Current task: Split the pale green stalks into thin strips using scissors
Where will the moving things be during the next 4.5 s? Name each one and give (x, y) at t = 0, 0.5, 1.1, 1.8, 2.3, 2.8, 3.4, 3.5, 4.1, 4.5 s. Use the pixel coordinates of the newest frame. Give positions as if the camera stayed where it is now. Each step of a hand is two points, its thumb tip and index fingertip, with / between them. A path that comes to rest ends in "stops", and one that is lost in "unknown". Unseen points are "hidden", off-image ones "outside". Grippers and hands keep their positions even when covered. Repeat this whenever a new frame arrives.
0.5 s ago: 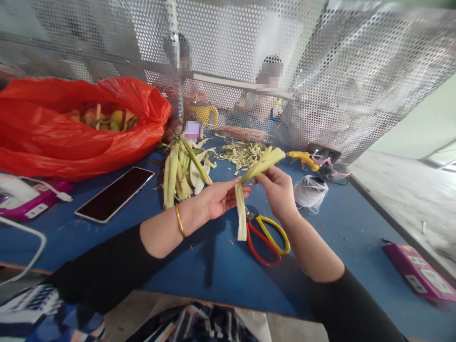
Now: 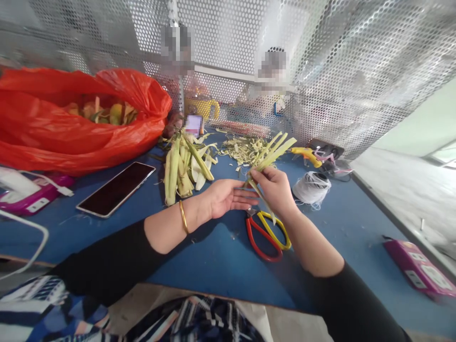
bunch of pale green stalk strips: (262, 169) (247, 166) (243, 175) (246, 177) (232, 179) (237, 177) (246, 180) (248, 179) (250, 184) (249, 185)
left hand: (244, 185)/(254, 190) (239, 177)/(247, 179) (243, 177)/(249, 180) (244, 177)/(250, 178) (235, 166)/(239, 164) (243, 175)/(250, 176) (246, 177)/(252, 175) (247, 176)/(253, 173) (252, 182)/(258, 182) (249, 180)/(256, 180)
right hand: (251, 171)/(250, 180) (249, 181)/(250, 187) (255, 165)/(257, 173) (258, 169)/(262, 179) (248, 180)/(251, 182) (258, 162)/(259, 169) (251, 169)/(258, 180) (252, 168)/(259, 179) (249, 172)/(256, 184) (246, 176)/(251, 183)

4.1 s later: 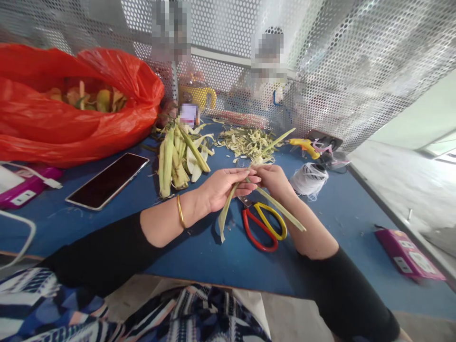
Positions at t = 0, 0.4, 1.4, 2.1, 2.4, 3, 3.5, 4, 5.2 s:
bunch of pale green stalk strips: (248, 176) (246, 176) (231, 172) (241, 179) (243, 180) (227, 168) (227, 169) (242, 170) (251, 179)
left hand: (249, 173)/(255, 173) (247, 171)/(254, 171) (236, 165)/(243, 165) (251, 181)/(256, 183) (251, 180)/(253, 185) (233, 162)/(241, 160) (233, 162)/(245, 161) (239, 159)/(248, 167) (253, 182)/(257, 190)
right hand: (246, 163)/(253, 175) (243, 167)/(249, 174) (240, 175)/(252, 189) (246, 163)/(246, 163) (247, 164)/(251, 172) (229, 185)/(229, 189) (221, 188)/(216, 190) (247, 166)/(254, 175) (251, 165)/(259, 180)

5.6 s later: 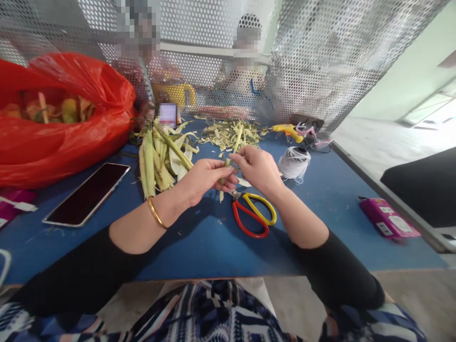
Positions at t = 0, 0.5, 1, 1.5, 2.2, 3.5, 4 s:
bunch of pale green stalk strips: (229, 166) (230, 164) (226, 167) (229, 167) (227, 172) (236, 181) (236, 180)
left hand: (238, 170)/(235, 175) (229, 163)/(233, 169) (230, 162)/(234, 169) (233, 169)/(235, 175) (239, 171)/(239, 177) (239, 188)/(238, 198) (241, 191)/(237, 200)
right hand: (233, 156)/(237, 164) (238, 154)/(237, 157) (241, 142)/(245, 149) (233, 161)/(235, 165) (226, 162)/(226, 161) (230, 165)/(232, 170) (238, 158)/(238, 162)

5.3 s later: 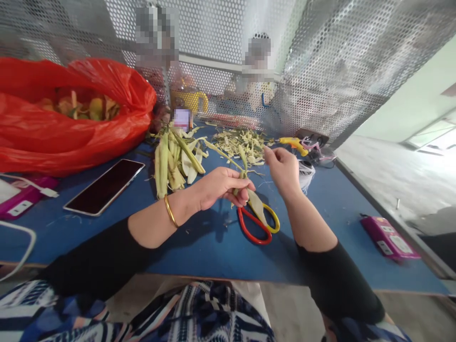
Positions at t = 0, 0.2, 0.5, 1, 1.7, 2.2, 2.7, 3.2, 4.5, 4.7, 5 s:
bunch of pale green stalk strips: (244, 178) (243, 175) (243, 174) (226, 165) (226, 166) (228, 168) (232, 174) (239, 177) (238, 197) (242, 192) (237, 178)
left hand: (254, 184)/(253, 191) (255, 184)/(252, 191) (251, 181)/(252, 188) (227, 158)/(235, 154) (228, 157)/(235, 155) (227, 159)/(238, 155) (233, 163)/(237, 162) (244, 172)/(245, 180) (259, 208)/(257, 216) (253, 181)/(256, 196) (242, 172)/(249, 180)
right hand: (261, 148)/(262, 161) (240, 162)/(244, 174) (246, 160)/(247, 170) (227, 173)/(232, 182) (235, 187)/(240, 195) (245, 162)/(246, 165) (233, 179)/(245, 185) (240, 162)/(245, 171) (231, 174)/(236, 179) (252, 155)/(253, 164) (243, 159)/(247, 174)

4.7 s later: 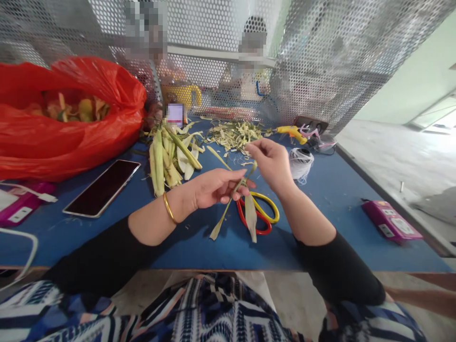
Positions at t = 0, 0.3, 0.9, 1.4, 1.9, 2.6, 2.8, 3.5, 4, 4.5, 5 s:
bunch of pale green stalk strips: (239, 185) (233, 171) (227, 157) (226, 155) (229, 164) (235, 169) (236, 170) (233, 168) (222, 158) (223, 154) (224, 160)
left hand: (249, 173)/(253, 188) (238, 165)/(245, 173) (231, 152)/(238, 147) (229, 155)/(236, 150) (237, 170)/(240, 169) (246, 185)/(243, 193) (248, 182)/(245, 190) (241, 166)/(242, 172) (228, 147)/(229, 152) (226, 149)/(229, 151) (232, 155)/(233, 151)
right hand: (247, 146)/(249, 156) (237, 151)/(243, 167) (226, 165)/(232, 176) (231, 172)/(239, 180) (248, 145)/(244, 151) (231, 164)/(236, 168) (232, 161)/(235, 167) (238, 156)/(246, 165) (226, 161)/(230, 166) (235, 162)/(236, 171) (225, 175)/(225, 182)

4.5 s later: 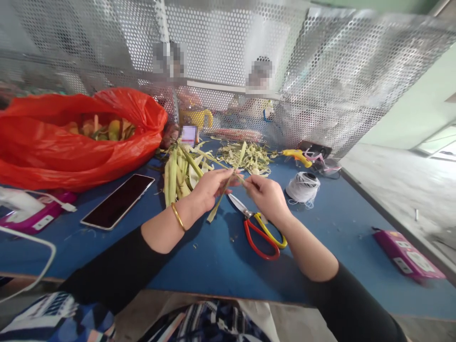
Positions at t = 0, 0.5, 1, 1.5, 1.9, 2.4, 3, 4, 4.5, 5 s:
bunch of pale green stalk strips: (233, 175) (234, 181) (236, 180) (239, 177) (240, 169) (243, 184) (242, 188) (236, 189) (226, 184) (232, 185)
left hand: (236, 171)/(239, 172) (242, 177)/(243, 173) (240, 179)/(239, 176) (241, 178)/(244, 173) (217, 161)/(230, 153) (248, 184)/(245, 184) (245, 183)/(242, 185) (238, 185)/(242, 190) (226, 172)/(237, 170) unknown
right hand: (244, 183)/(245, 192) (234, 195)/(233, 202) (239, 201)/(242, 208) (236, 182)/(241, 189) (250, 177)/(258, 186) (245, 189)/(252, 195) (235, 193)/(250, 201) (244, 186)/(244, 190) (230, 197)/(229, 198) (229, 199)/(226, 203)

